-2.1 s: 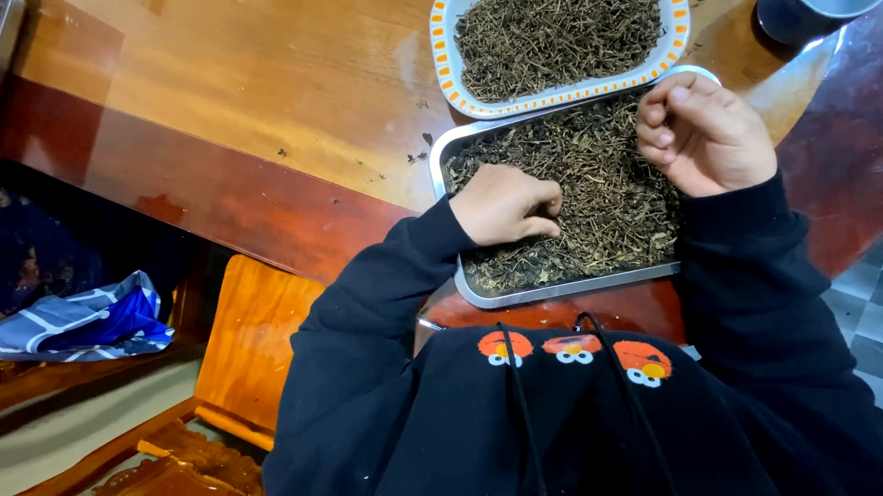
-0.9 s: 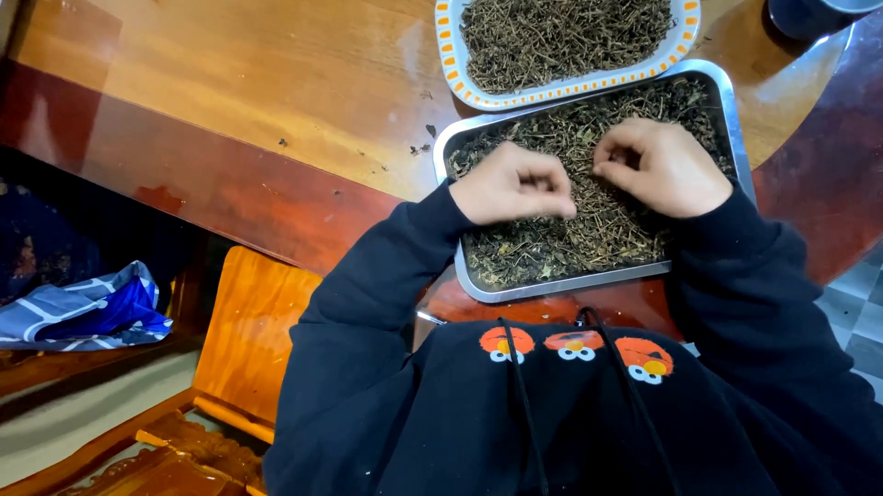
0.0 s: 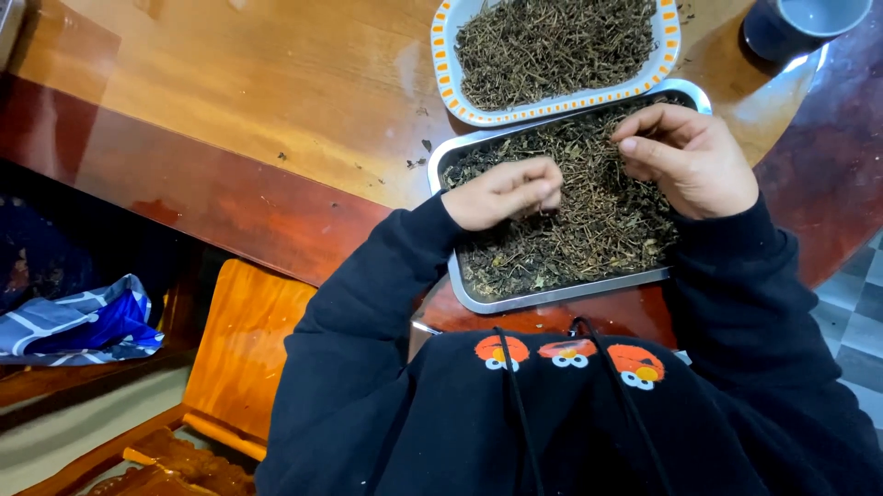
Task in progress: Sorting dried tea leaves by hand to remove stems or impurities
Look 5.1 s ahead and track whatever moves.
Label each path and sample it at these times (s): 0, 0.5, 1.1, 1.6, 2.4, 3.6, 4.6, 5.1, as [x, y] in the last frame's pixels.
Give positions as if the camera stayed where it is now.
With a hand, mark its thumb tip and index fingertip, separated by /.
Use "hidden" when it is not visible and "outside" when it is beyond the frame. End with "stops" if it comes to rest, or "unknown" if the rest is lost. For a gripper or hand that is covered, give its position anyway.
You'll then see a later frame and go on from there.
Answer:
left hand: [555, 194]/[547, 205] [548, 109]/[557, 90] [542, 125]/[553, 91] [542, 133]/[557, 93] [538, 143]/[554, 92] [539, 141]/[556, 90] [536, 56]/[559, 51] outside
right hand: [619, 147]/[616, 135] [617, 155]/[616, 154] [682, 148]/[680, 141] [687, 50]/[679, 44] outside outside outside outside

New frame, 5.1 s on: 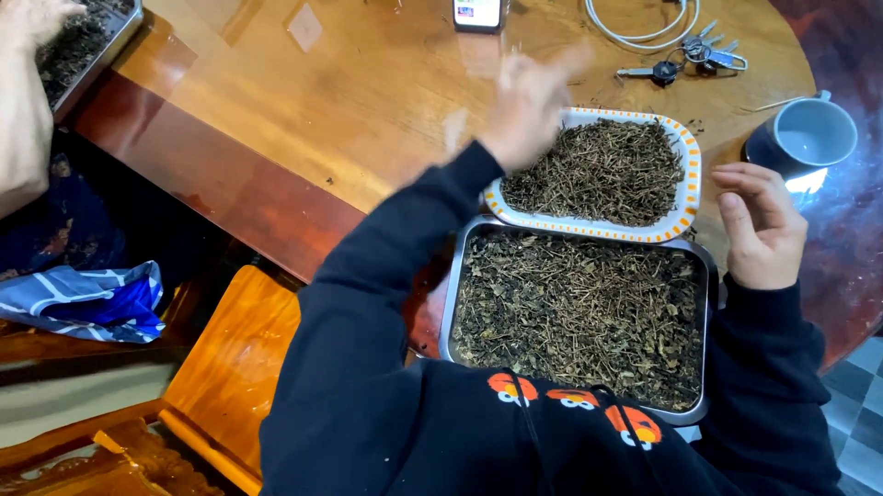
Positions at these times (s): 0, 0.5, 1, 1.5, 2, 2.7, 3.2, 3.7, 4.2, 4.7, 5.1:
left hand: [562, 93]/[589, 57] [486, 18]/[494, 10] [474, 15]/[485, 12] [473, 20]/[484, 16] [475, 16]/[488, 10] [583, 238]/[584, 237] [595, 299]/[593, 287] [592, 304]/[598, 285] [596, 294]/[591, 281] [471, 116]/[479, 114] [484, 130]/[490, 133]

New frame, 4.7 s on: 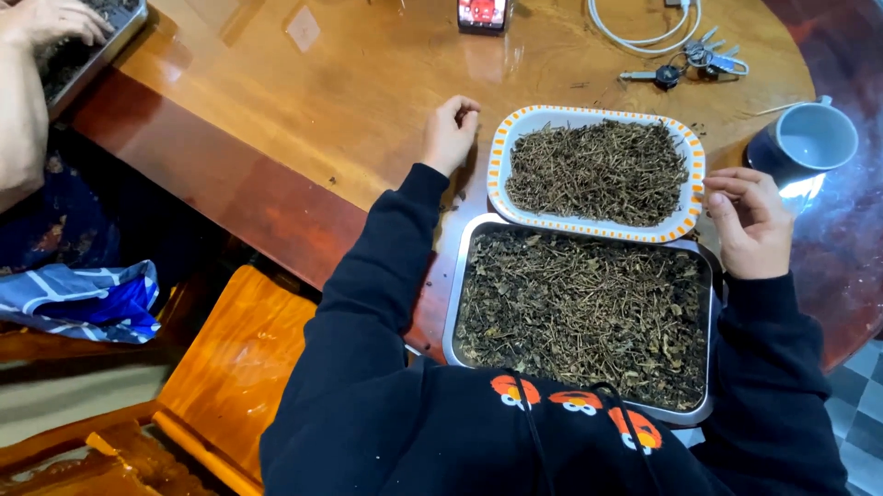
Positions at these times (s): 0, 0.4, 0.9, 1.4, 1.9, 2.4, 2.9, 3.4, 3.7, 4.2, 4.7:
smartphone: [481, 12] [481, 12] [481, 12] outside outside outside outside [502, 11] stops
left hand: [470, 114]/[479, 112] [484, 128]/[489, 131] [499, 55]/[438, 16] [512, 38]/[441, 2] [507, 33]/[455, 13] [517, 30]/[466, 17] [506, 37]/[447, 5] [555, 186]/[554, 166] [571, 366]/[608, 332] [582, 337]/[588, 329] [592, 333]/[585, 323]

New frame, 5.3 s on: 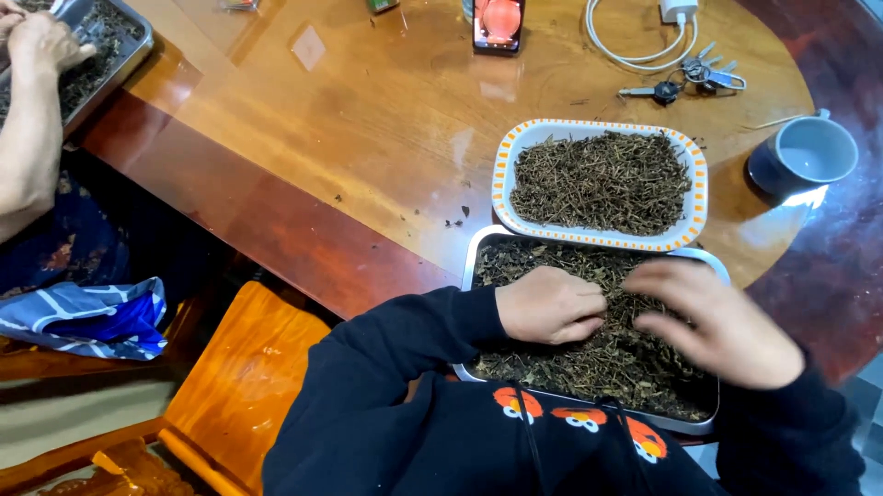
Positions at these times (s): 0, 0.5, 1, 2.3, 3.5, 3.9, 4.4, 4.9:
left hand: [598, 322]/[586, 313] [603, 318]/[591, 308] [596, 306]/[588, 295] [595, 276]/[584, 277] [580, 326]/[576, 313] [585, 316]/[585, 307] [587, 313]/[585, 309] [579, 313]/[573, 303]
right hand: [646, 311]/[634, 277] [611, 321]/[614, 314] [608, 301]/[609, 297] [688, 201]/[686, 183] [608, 315]/[605, 310] [607, 312]/[609, 312] [605, 307]/[611, 306] [596, 305]/[597, 306]

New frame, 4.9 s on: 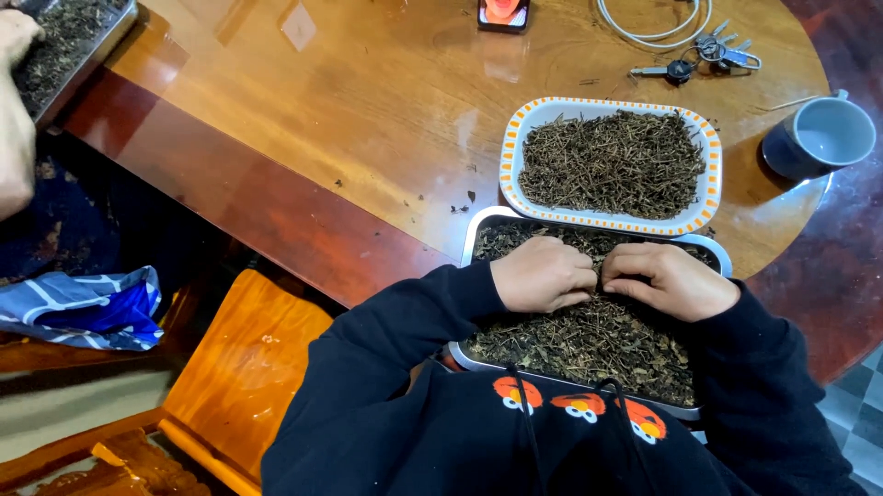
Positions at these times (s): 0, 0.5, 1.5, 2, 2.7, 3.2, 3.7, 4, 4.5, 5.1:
left hand: [589, 298]/[583, 289] [592, 287]/[582, 278] [593, 278]/[590, 271] [590, 251]/[590, 226] [583, 306]/[579, 295] [588, 291]/[584, 288] [583, 280]/[590, 277] [575, 275]/[591, 276] [577, 278]/[581, 276] [577, 261]/[584, 261]
right hand: [607, 290]/[608, 291] [622, 274]/[615, 277] [641, 221]/[639, 178] [623, 279]/[611, 260] [601, 315]/[598, 300] [603, 299]/[608, 297] [609, 291]/[607, 292] [609, 289]/[606, 289] [611, 283]/[605, 277] [611, 279]/[610, 282]

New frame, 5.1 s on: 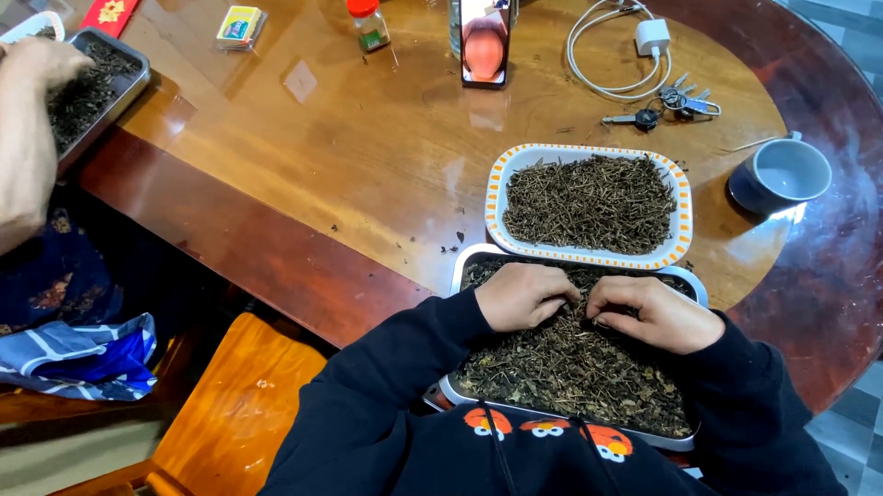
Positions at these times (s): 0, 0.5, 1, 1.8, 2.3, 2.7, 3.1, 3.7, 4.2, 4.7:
left hand: [563, 300]/[570, 299] [564, 295]/[573, 297] [550, 254]/[561, 250] [570, 362]/[581, 341] [566, 315]/[558, 319] [561, 304]/[559, 306] [561, 300]/[558, 301] [569, 311]/[567, 306] [570, 316]/[572, 305] [558, 345]/[564, 329]
right hand: [596, 317]/[595, 320] [593, 327]/[592, 327] [621, 289]/[615, 289] [633, 278]/[624, 265] [587, 333]/[578, 318] [582, 335]/[586, 328] [574, 335]/[573, 313] [581, 333]/[577, 322] [592, 322]/[587, 325] [620, 299]/[606, 281]

